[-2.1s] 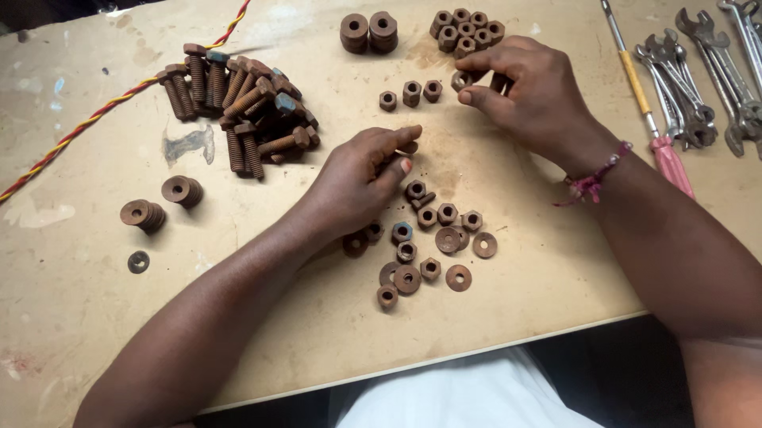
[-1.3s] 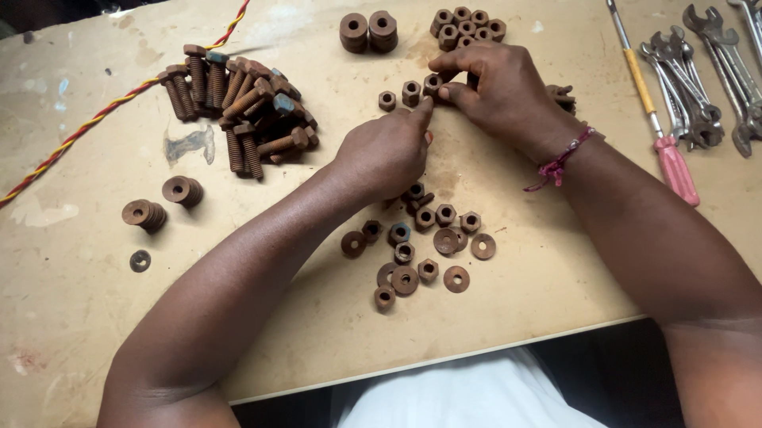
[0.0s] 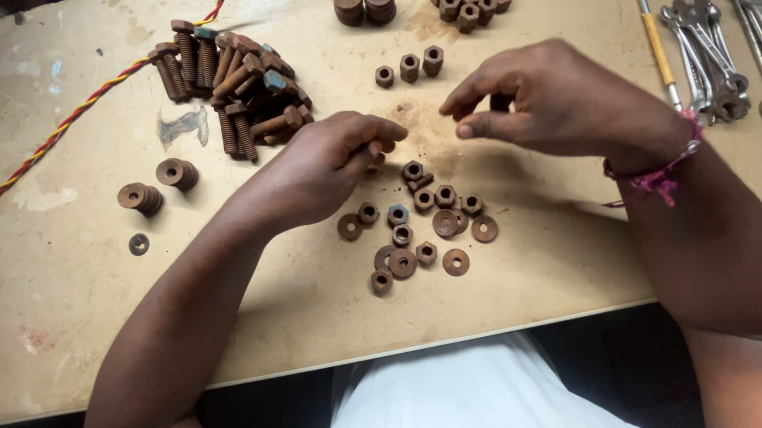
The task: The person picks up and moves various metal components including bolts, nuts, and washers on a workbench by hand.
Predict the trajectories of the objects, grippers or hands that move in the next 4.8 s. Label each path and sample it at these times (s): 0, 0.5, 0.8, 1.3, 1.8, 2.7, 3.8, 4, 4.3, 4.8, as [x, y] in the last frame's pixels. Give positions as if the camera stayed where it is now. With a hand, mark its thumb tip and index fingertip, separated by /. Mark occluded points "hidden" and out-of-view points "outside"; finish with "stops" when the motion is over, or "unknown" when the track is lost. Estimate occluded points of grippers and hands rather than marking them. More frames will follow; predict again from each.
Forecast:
small rusty bolt: [421, 182] [421, 182] [421, 182] [421, 182] [419, 202] [414, 210] [405, 172] [403, 166] [401, 159] [406, 154]
dark rusty hex nut: [413, 171] [413, 171] [413, 171] [406, 192] [400, 198] stops
left hand: [385, 142]/[401, 133] [372, 173]/[380, 161] [383, 179]/[390, 164] [389, 196]/[391, 180] [395, 198]/[388, 185] [389, 187]/[382, 180] [394, 187]/[382, 166] [403, 192]/[386, 163] [397, 175]/[382, 162] [397, 167]/[382, 166]
right hand: [466, 132]/[450, 110] [444, 175]/[418, 150] [443, 184]/[423, 167] [435, 187]/[415, 167] [447, 196]/[430, 178] [409, 234]/[418, 198] [413, 182]/[406, 161] [416, 163]/[404, 157] [420, 160]/[402, 146] [427, 159]/[415, 138]

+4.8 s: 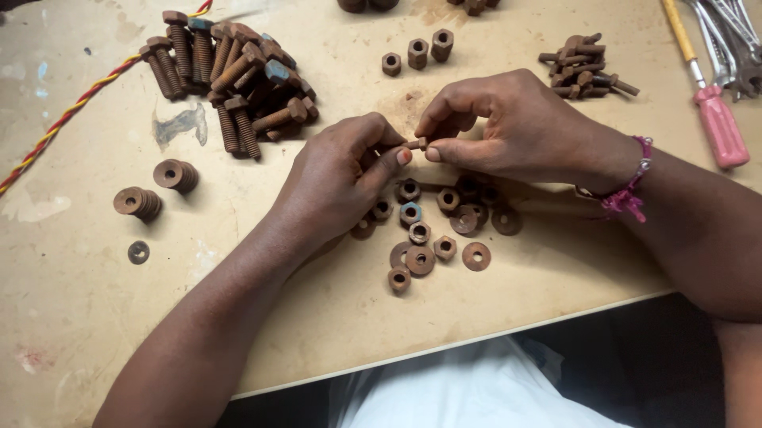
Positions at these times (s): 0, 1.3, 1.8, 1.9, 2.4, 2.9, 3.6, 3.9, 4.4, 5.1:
small rusty bolt: [414, 144] [574, 72] [571, 76] [571, 78] [560, 79] [555, 138] [549, 114] [560, 111] hidden hidden
left hand: [406, 158]/[390, 158] [568, 77]/[545, 83] [561, 92]/[546, 84] [561, 93]/[548, 83] [545, 90]/[532, 79] [539, 100]/[530, 89] [545, 118]/[524, 105] [550, 114]/[529, 99] [491, 164]/[475, 152] [415, 183]/[413, 169]
right hand: [437, 148]/[423, 127] [603, 73]/[606, 57] [599, 78]/[596, 65] [599, 82]/[594, 70] [593, 84]/[590, 71] [599, 88]/[596, 75] [614, 93]/[616, 86] [600, 110]/[598, 106] [528, 168]/[521, 165] [504, 172]/[507, 174]

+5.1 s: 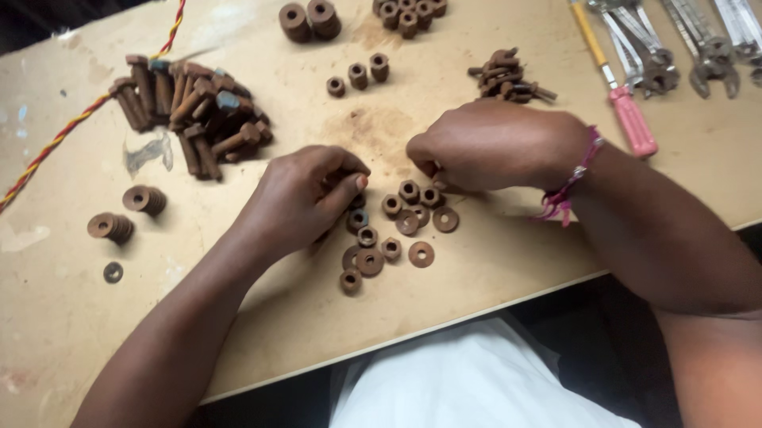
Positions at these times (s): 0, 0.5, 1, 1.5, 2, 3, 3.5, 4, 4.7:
rusty flat washer: [419, 215] [419, 215] [419, 219] [419, 222] [418, 225] [392, 179] [366, 204] [361, 173] [326, 180]
rusty flat washer: [407, 222] [407, 222] [399, 230] [402, 227] [394, 235] stops
left hand: [361, 183]/[360, 171] [353, 174]/[355, 168] [351, 176]/[352, 173] [364, 189]/[361, 181] [360, 188]/[360, 180] [361, 201]/[362, 174] [363, 203]/[358, 195] [349, 179]/[358, 159] [313, 186]/[314, 165]
right hand: [443, 168]/[446, 171] [436, 199]/[428, 180] [429, 239]/[403, 223] [423, 232]/[408, 214] [432, 238]/[413, 205] [393, 192]/[412, 181] [377, 221]/[383, 208] [382, 167]/[369, 155] [352, 186]/[335, 164]

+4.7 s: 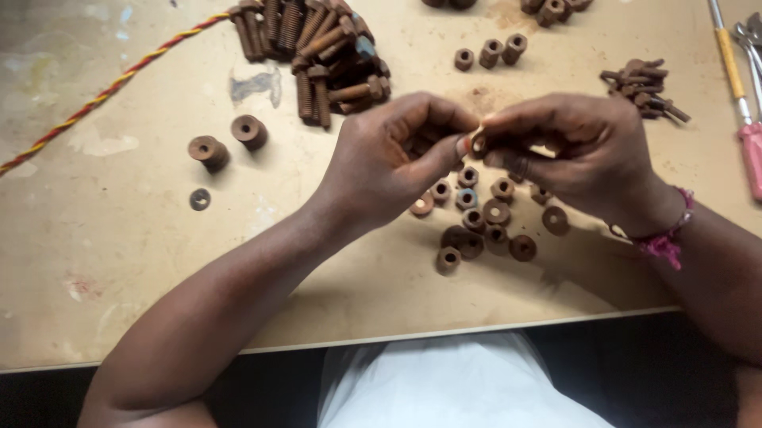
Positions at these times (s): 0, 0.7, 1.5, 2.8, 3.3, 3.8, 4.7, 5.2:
rusty flat washer: [479, 144] [274, 137] [235, 122] [212, 144] [222, 152] [211, 151] stops
left hand: [465, 147]/[468, 125] [234, 148]/[240, 127] [201, 169]/[196, 127] [219, 181]/[203, 153] [220, 177]/[206, 149] [215, 176]/[202, 147] [190, 197]/[170, 108] [392, 235]/[392, 188]
right hand: [498, 156]/[491, 129] [300, 145]/[273, 122] [236, 117]/[240, 104] [222, 135]/[200, 133] [226, 142]/[208, 140] [240, 125]/[220, 120] [378, 128]/[366, 116] [519, 167]/[505, 147]

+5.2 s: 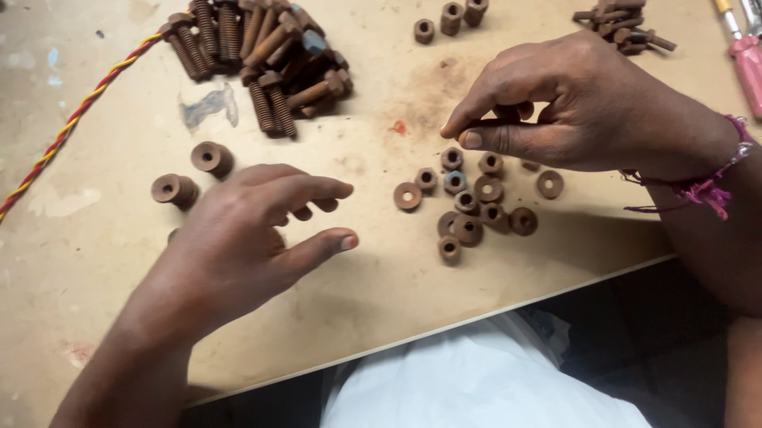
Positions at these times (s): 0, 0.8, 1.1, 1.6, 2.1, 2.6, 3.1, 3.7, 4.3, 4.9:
rusty flat washer: [488, 189] [470, 199] [477, 145] [461, 151] [454, 145] [469, 170] [466, 165] [464, 162] [467, 157] [457, 137]
left hand: [354, 242]/[347, 194] [419, 173]/[426, 158] [457, 177]/[448, 165] [447, 160]/[439, 137] [439, 160]/[435, 141] [455, 173]/[458, 166] [450, 171]/[452, 161] [448, 172]/[446, 156] [454, 172]/[442, 159] [447, 162]/[436, 124]
right hand: [473, 146]/[455, 127] [491, 205]/[467, 181] [498, 145]/[493, 135] [491, 141]/[482, 121] [482, 145]/[472, 120] [488, 170]/[491, 156] [488, 169]/[486, 154] [486, 167]/[482, 153] [490, 157]/[482, 128] [479, 153]/[467, 118]

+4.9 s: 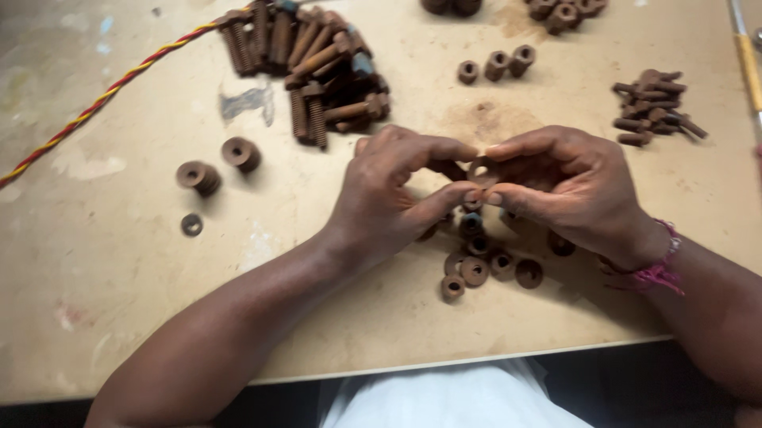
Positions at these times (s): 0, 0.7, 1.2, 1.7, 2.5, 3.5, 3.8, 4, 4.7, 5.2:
rusty flat washer: [481, 170] [415, 194] [264, 180] [181, 164] [209, 178] [211, 178] [197, 179] stops
left hand: [471, 197]/[466, 158] [419, 217]/[411, 182] [284, 199]/[262, 163] [180, 166]/[175, 145] [228, 206]/[221, 166] [236, 210]/[228, 169] [228, 208]/[221, 159] [220, 207]/[218, 157] [173, 231]/[153, 151] [402, 259]/[404, 219]
right hand: [502, 192]/[496, 156] [451, 214]/[434, 181] [303, 193]/[280, 157] [221, 180]/[199, 145] [239, 193]/[223, 166] [244, 192]/[224, 163] [246, 186]/[228, 164] [256, 178]/[240, 157] [380, 171]/[381, 150] [516, 171]/[515, 150]

